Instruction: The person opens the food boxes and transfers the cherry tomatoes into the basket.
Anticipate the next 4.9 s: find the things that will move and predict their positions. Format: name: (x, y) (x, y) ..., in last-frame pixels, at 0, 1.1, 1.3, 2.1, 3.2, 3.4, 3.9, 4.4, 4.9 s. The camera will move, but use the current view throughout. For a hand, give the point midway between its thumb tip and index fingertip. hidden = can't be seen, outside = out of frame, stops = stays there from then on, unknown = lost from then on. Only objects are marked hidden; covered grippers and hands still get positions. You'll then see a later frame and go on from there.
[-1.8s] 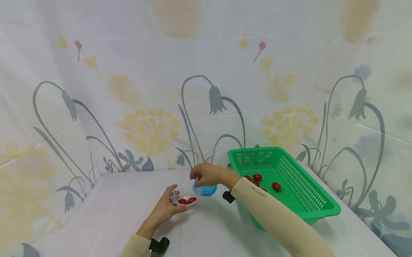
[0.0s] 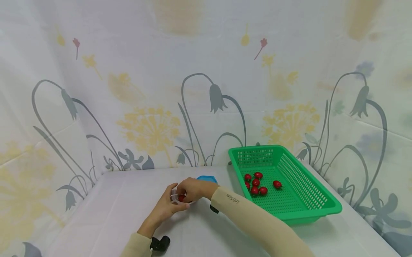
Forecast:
red cherry tomato: (182, 198) (182, 196) (181, 192) (194, 176) (250, 167) (255, 170) (263, 174) (263, 176) (270, 188)
right hand: (183, 199) (183, 197) (184, 194) (195, 178) (251, 168) (255, 170) (263, 174) (263, 176) (260, 174)

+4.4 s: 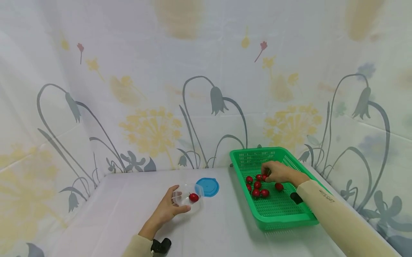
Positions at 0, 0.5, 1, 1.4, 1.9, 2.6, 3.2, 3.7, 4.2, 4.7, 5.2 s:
red cherry tomato: (265, 178) (272, 190) stops
red cherry tomato: (194, 197) (194, 197) (194, 197) (194, 197) (194, 197) hidden hidden hidden (187, 189) (211, 172) (246, 167)
right hand: (265, 178) (261, 176) (233, 166) (209, 173) (193, 187) (190, 196) (188, 201) (188, 201) (188, 192) (209, 175) (244, 168)

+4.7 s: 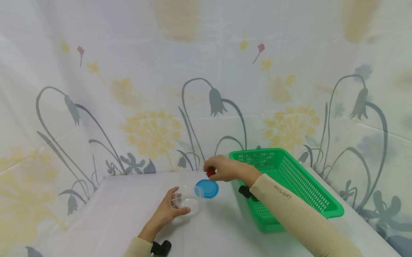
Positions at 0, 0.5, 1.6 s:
red cherry tomato: (210, 173) (246, 168) (265, 186)
right hand: (209, 176) (244, 169) (261, 181)

